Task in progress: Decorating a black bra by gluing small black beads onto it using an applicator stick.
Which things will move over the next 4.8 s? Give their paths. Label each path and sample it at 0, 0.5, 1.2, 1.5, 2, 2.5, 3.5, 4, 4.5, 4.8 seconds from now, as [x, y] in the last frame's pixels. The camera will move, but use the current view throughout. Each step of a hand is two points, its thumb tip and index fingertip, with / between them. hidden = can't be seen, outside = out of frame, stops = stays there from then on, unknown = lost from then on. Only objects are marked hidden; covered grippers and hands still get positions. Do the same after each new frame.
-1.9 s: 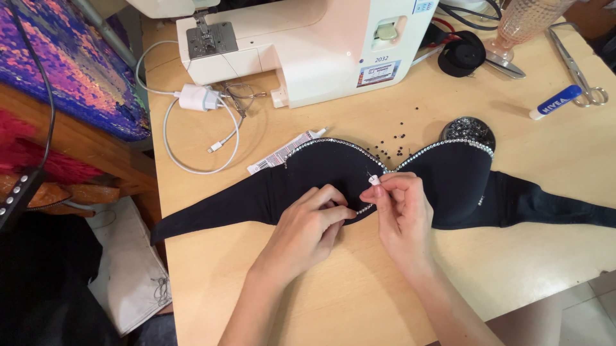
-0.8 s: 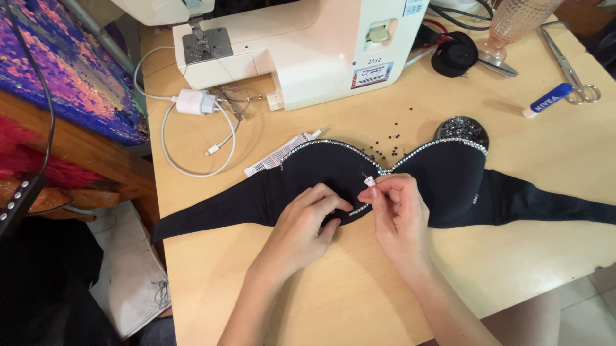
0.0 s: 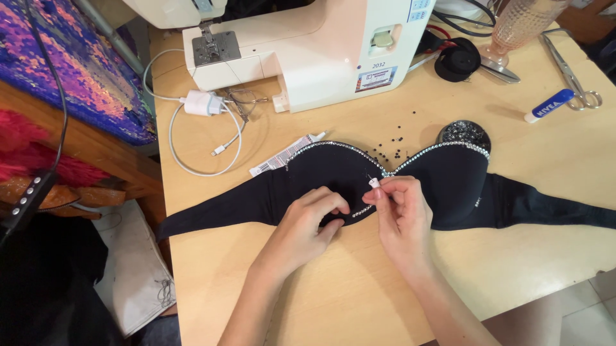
white needle-tip applicator cap: [374, 183] [371, 185] [371, 185] [375, 184] [372, 184] [382, 174] [359, 143] [377, 139] [366, 145] [366, 146]
white glue tube: [285, 156] [285, 156] [285, 156] [285, 156] [285, 156] [285, 156] [285, 156] [303, 152] [309, 144] [310, 142]
left hand: [340, 222]/[347, 213] [349, 218]/[341, 205] [351, 218]/[344, 207] [350, 213]/[343, 208] [353, 216]/[344, 210] [348, 202]/[346, 197] [304, 190]/[288, 132] [332, 163]/[327, 138] [334, 159]/[332, 139] [336, 158]/[334, 141]
right hand: [381, 192]/[383, 193] [375, 193]/[382, 193] [374, 192]/[380, 193] [378, 193]/[384, 193] [375, 191]/[382, 191] [384, 183]/[392, 182] [361, 149]/[367, 150] [382, 148]/[384, 138] [371, 152]/[372, 145] [370, 152]/[371, 146]

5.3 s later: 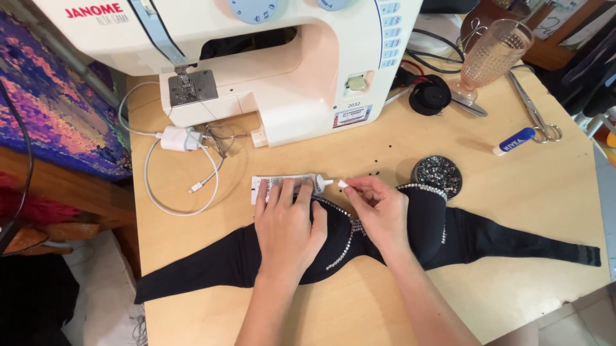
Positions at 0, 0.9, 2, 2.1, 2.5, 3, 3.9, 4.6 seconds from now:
white needle-tip applicator cap: [343, 184] [344, 184] [343, 185] [343, 185] [344, 185] [359, 179] [351, 190] [349, 191]
left hand: [315, 203]/[311, 183] [317, 212]/[311, 183] [315, 215]/[310, 182] [313, 215]/[308, 181] [314, 216]/[310, 183] [313, 217]/[308, 182] [302, 207]/[286, 166] [327, 216]/[293, 168]
right hand: [346, 190]/[347, 184] [350, 190]/[349, 184] [348, 191]/[347, 185] [348, 191]/[348, 185] [349, 191]/[348, 186] [368, 181]/[363, 180] [357, 195]/[353, 188] [357, 196]/[352, 188]

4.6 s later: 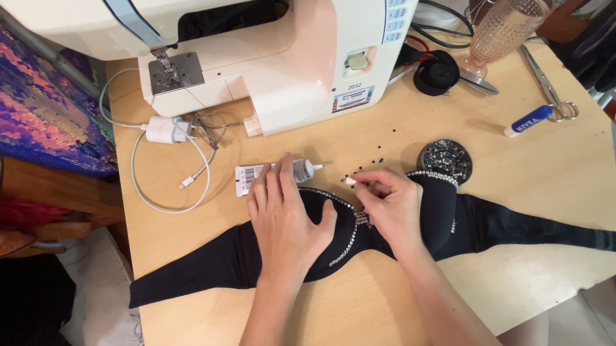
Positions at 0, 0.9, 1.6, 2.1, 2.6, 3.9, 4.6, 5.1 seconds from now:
white needle-tip applicator cap: [350, 181] [352, 180] [343, 240] [340, 244] stops
small black rhinestone bead: [342, 180] [342, 178] [332, 241] [330, 246] [329, 248] [331, 247] hidden hidden
left hand: [327, 208]/[289, 158] [307, 257]/[279, 227] [318, 266]/[327, 239] [314, 263]/[310, 254] [313, 261]/[317, 255] [315, 260]/[321, 251] stops
right hand: [359, 186]/[353, 177] [359, 182]/[360, 181] [348, 243]/[346, 232] [347, 251]/[344, 244] stops

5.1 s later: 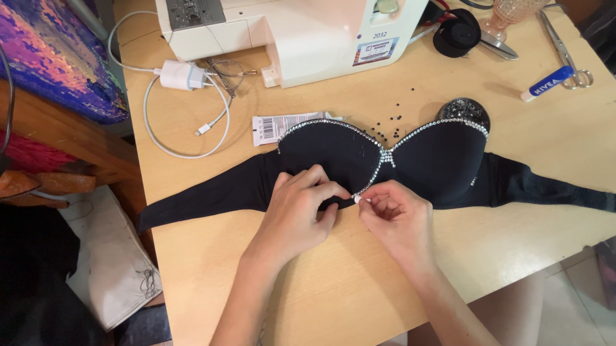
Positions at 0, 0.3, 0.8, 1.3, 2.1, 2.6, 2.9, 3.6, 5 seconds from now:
white needle-tip applicator cap: [357, 198] [362, 200] [375, 182] [362, 174] [356, 182] [372, 170] [373, 167] stops
left hand: [336, 207]/[346, 200] [335, 208]/[346, 202] [336, 208]/[345, 200] [336, 211]/[330, 201] [337, 212]/[327, 202] [341, 203]/[329, 195] [347, 205]/[333, 194] stops
right hand: [364, 203]/[362, 198] [367, 205]/[366, 200] [378, 189]/[382, 190] [372, 182]/[372, 180] [364, 187]/[362, 186] [382, 180]/[382, 177] stops

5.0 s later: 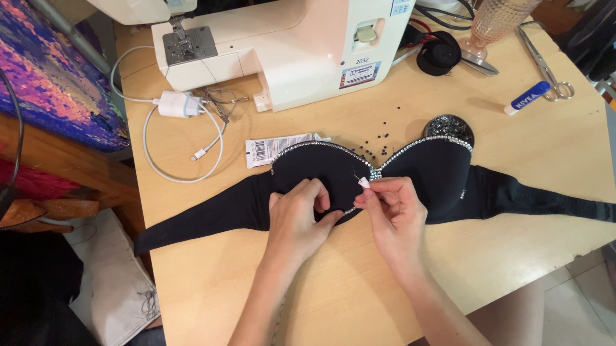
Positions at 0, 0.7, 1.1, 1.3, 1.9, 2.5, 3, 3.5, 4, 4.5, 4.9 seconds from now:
white needle-tip applicator cap: [364, 183] [364, 182] [368, 180] [367, 180] [367, 178] [395, 169] [379, 167] [356, 139] [345, 146] stops
black bra with rhinestone trim: [375, 175] [376, 175] [376, 175] [376, 175] [377, 174] [378, 177] [371, 186] [365, 187] stops
left hand: [338, 217]/[327, 210] [338, 216]/[327, 211] [331, 200]/[321, 203] [338, 208]/[321, 202] [342, 218]/[326, 212] [320, 187]/[328, 192] [323, 183]/[320, 177] [313, 196]/[293, 141] [314, 194]/[303, 142] [316, 192]/[309, 143] [315, 192]/[308, 144]
right hand: [369, 193]/[372, 191] [369, 192]/[372, 190] [374, 190]/[378, 187] [372, 190]/[376, 186] [371, 187]/[376, 184] [401, 177]/[402, 172] [384, 175]/[387, 169] [360, 144]/[362, 140] [349, 148]/[349, 146] [351, 149]/[349, 143] [351, 148]/[352, 142]

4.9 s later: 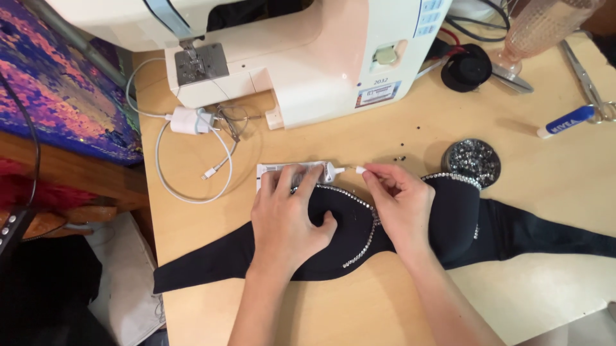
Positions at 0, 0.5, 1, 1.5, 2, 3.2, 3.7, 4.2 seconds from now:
white needle-tip applicator cap: [360, 170] [358, 171] [356, 171] [354, 172] [354, 171] [370, 162] [388, 174] [378, 174]
left hand: [325, 221]/[319, 171] [319, 215]/[320, 171] [319, 218]/[320, 172] [320, 217]/[319, 171] [315, 217]/[319, 171] [321, 221]/[320, 168] [331, 217]/[310, 157] [350, 214]/[322, 161]
right hand: [366, 174]/[367, 169] [364, 178]/[366, 170] [363, 179]/[365, 170] [361, 179]/[364, 172] [361, 180]/[364, 171] [375, 169]/[378, 161] [390, 181]/[395, 174] [380, 181]/[384, 173]

